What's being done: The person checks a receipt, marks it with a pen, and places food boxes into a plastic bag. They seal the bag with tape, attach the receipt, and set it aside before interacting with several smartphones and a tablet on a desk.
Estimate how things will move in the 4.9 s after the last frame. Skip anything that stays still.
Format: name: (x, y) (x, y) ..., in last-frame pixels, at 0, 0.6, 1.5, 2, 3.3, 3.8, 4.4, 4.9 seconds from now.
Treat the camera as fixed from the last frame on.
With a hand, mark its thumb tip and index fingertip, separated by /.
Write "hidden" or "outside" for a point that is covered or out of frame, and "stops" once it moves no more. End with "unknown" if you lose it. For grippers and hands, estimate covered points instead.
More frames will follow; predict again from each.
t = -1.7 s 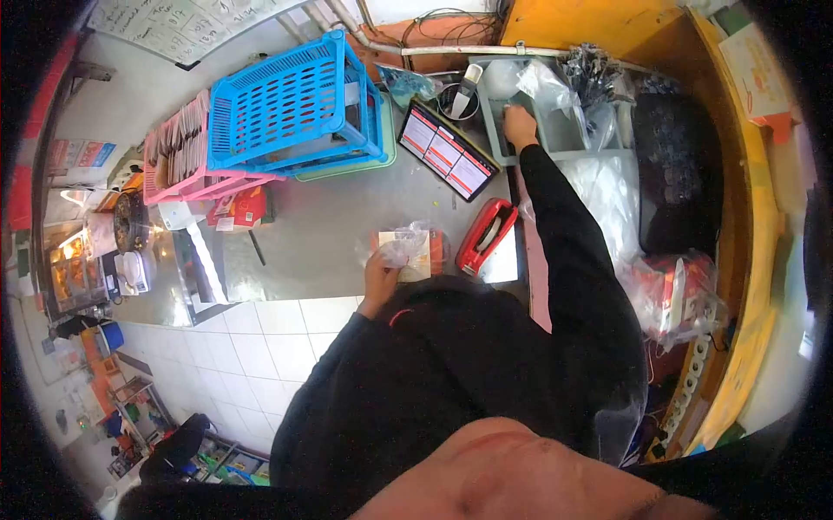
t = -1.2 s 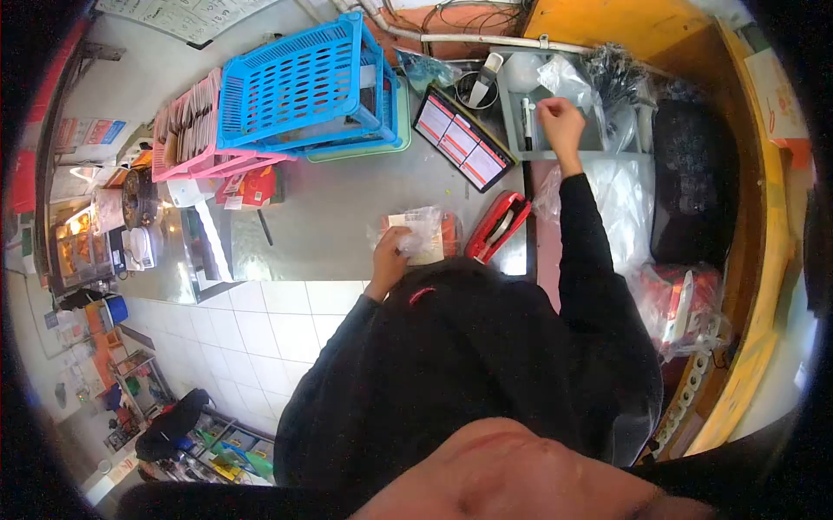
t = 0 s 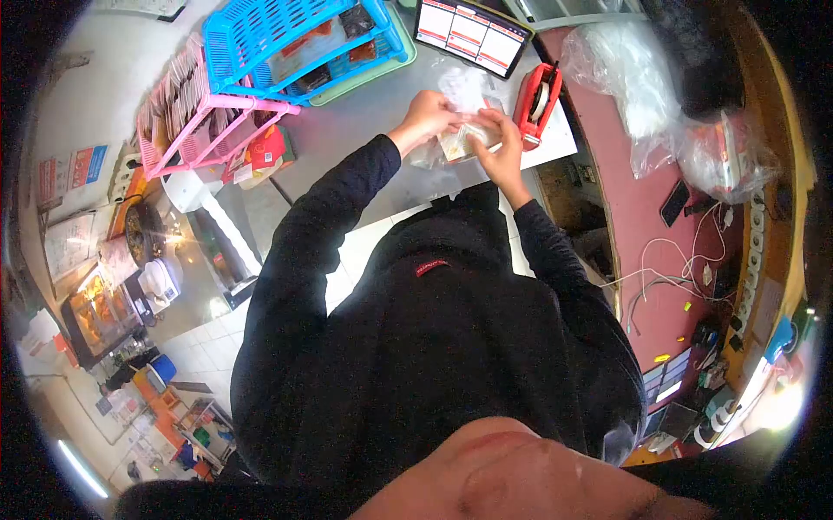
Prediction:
clear plastic bag of food boxes: (458, 123) (455, 127) (456, 130) (458, 133) (647, 385) (609, 377) (553, 340) (456, 179)
left hand: (464, 117)/(460, 114) (459, 121)/(456, 107) (457, 127)/(458, 117) (454, 133)/(450, 113) (619, 366)/(639, 353) (612, 372)/(631, 357) (542, 310)/(560, 293) (397, 144)/(401, 137)
right hand: (476, 135)/(485, 114) (471, 127)/(473, 133) (465, 120)/(469, 121) (478, 130)/(478, 123) (713, 428)/(697, 410) (617, 421)/(631, 424) (557, 407)/(556, 425) (520, 195)/(503, 189)

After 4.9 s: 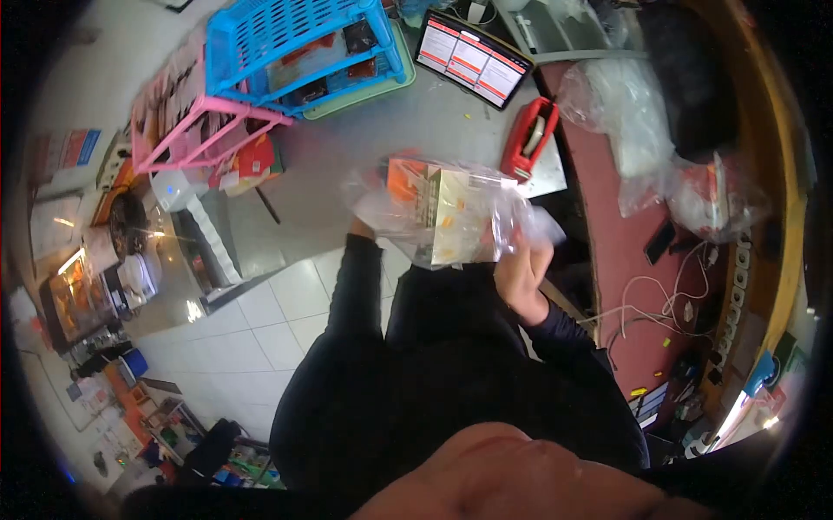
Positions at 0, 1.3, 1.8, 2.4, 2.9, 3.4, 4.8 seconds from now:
clear plastic bag of food boxes: (442, 211) (429, 190) (424, 184) (423, 177) (422, 179) (423, 179) outside
left hand: (386, 168)/(391, 161) (454, 100)/(455, 72) (477, 104)/(484, 82) (482, 102)/(485, 83) (478, 103)/(484, 85) (473, 93)/(479, 78) outside
right hand: (506, 234)/(489, 226) (476, 162)/(478, 173) (475, 162)/(477, 171) (474, 160)/(476, 168) (473, 162)/(475, 169) (474, 161)/(475, 168) outside/(591, 502)

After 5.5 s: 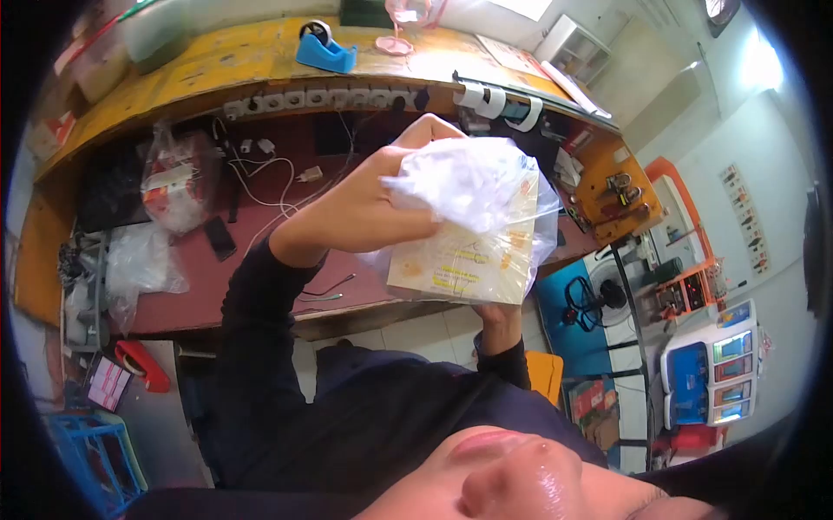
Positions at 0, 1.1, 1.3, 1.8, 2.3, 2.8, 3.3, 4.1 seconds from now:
clear plastic bag of food boxes: (469, 221) (475, 186) (474, 190) (460, 202) (358, 212) (333, 205) stops
left hand: (442, 221)/(464, 195) (478, 168)/(525, 116) (479, 172)/(521, 121) (483, 186)/(490, 137) (364, 173)/(360, 175) (388, 230)/(378, 216) (406, 225)/(393, 213) (401, 228)/(389, 215)
right hand: (528, 242)/(484, 216) (513, 178)/(468, 169) (512, 177)/(468, 169) (494, 178)/(450, 176) (432, 229)/(419, 235) (435, 233)/(440, 215) (456, 210)/(461, 199) (440, 198)/(442, 191)

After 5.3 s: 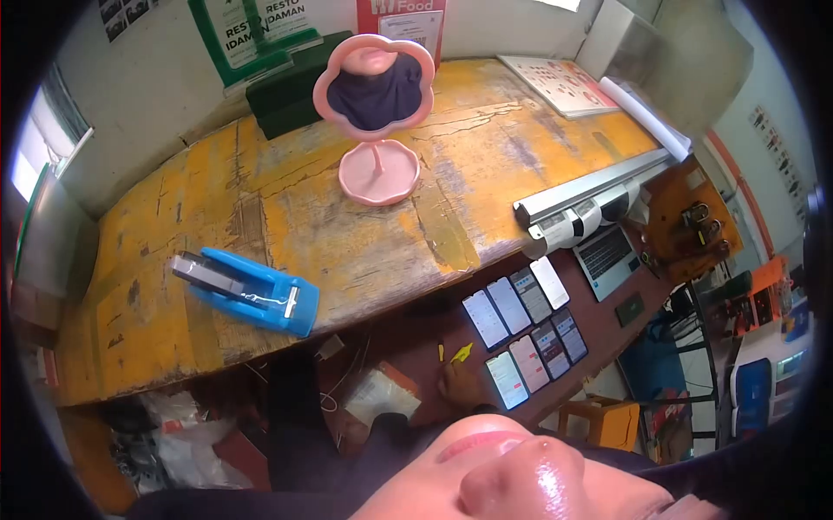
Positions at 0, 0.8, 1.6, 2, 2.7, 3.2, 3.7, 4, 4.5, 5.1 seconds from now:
yellow highlighter: (461, 355) (465, 356) (491, 451) (546, 463) (472, 410) (469, 394) stops
yellow highlighter cap: hidden hidden (436, 446) (518, 461) (458, 405) (471, 380) stops
printed paper receipt: hidden hidden hidden hidden hidden hidden (533, 35) (581, 128) outside (339, 403)
left hand: (297, 303)/(297, 302) (282, 348)/(282, 337) (423, 476)/(426, 448) (518, 490)/(515, 459) (467, 437)/(444, 419) (463, 451)/(432, 443) (466, 456)/(436, 447) (456, 466)/(437, 452) outside (299, 361)/(198, 356)
right hand: (439, 381)/(445, 366) (452, 368)/(460, 359) (496, 469)/(485, 453) (540, 482)/(543, 465) (482, 415)/(470, 405) (504, 376)/(496, 352) (565, 20)/(550, 30) (577, 143)/(564, 121) outside (256, 252)/(260, 236)

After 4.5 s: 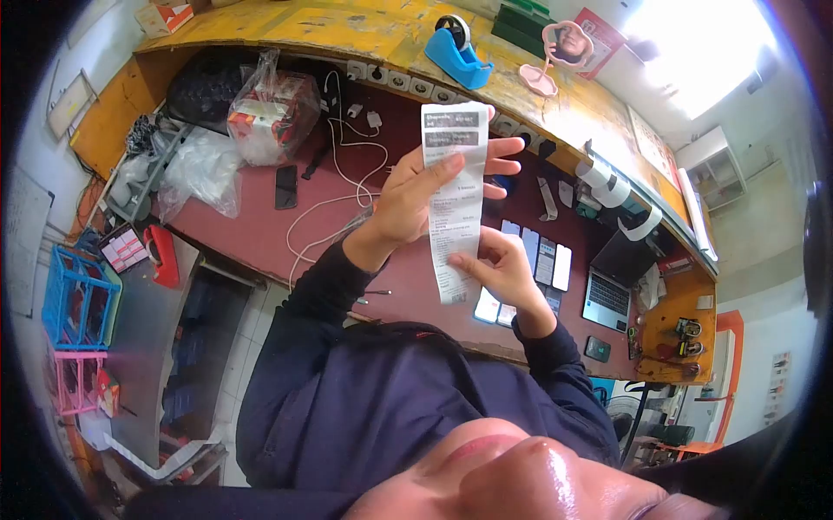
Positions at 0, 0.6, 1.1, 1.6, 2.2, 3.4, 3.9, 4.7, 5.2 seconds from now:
printed paper receipt: (456, 201) (466, 114) (459, 65) (423, 97) (472, 189) (431, 203) (428, 209) (424, 214) (425, 216)
strip of clear tape: hidden hidden (497, 64) (480, 114) (493, 176) (445, 203) (435, 201) hidden hidden
left hand: (462, 151)/(485, 113) (468, 85)/(429, 43) (478, 83)/(430, 43) (425, 84)/(426, 62) (472, 199)/(486, 175) (426, 218)/(433, 190) (426, 220)/(430, 191) stops
right hand: (455, 257)/(450, 240) (488, 45)/(486, 47) (495, 59)/(503, 70) (511, 98)/(507, 94) (483, 208)/(507, 173) (441, 204)/(475, 176) (443, 199)/(443, 199) (423, 216)/(432, 209) (437, 213)/(451, 209)

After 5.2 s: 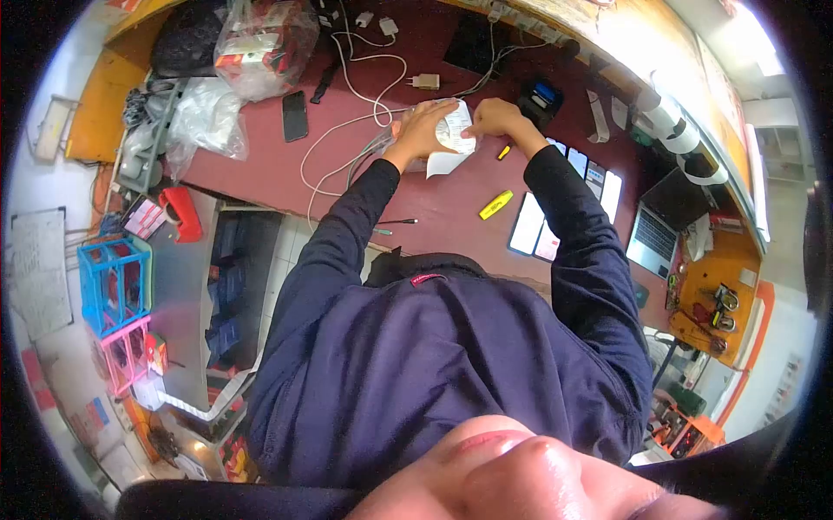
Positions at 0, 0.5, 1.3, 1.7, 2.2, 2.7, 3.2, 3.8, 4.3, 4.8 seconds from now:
clear plastic bag of food boxes: (429, 138) (437, 137) (410, 138) (429, 126) (524, 343) (554, 427) (722, 156) (704, 34) outside hidden
printed paper receipt: (450, 139) (451, 137) (438, 161) (448, 201) (491, 361) (514, 438) hidden hidden hidden hidden
black smartphone: (294, 116) (294, 116) (294, 116) (294, 116) (294, 116) (293, 109) (291, 102) (311, 117) hidden hidden
left hand: (456, 151)/(457, 105) (455, 151)/(461, 105) (406, 150)/(399, 138) (379, 176)/(416, 179) (521, 328)/(571, 275) (582, 397)/(615, 366) (332, 116)/(308, 96) (316, 108)/(299, 79) (259, 173)/(282, 179) (245, 189)/(268, 199)
right hand: (466, 135)/(483, 129) (472, 142)/(474, 143) (446, 114)/(451, 107) (461, 141)/(537, 123) (527, 360)/(546, 356) (547, 442)/(561, 432) (736, 199)/(728, 181) (718, 63)/(707, 78) (706, 82)/(717, 93) (453, 146)/(463, 145)

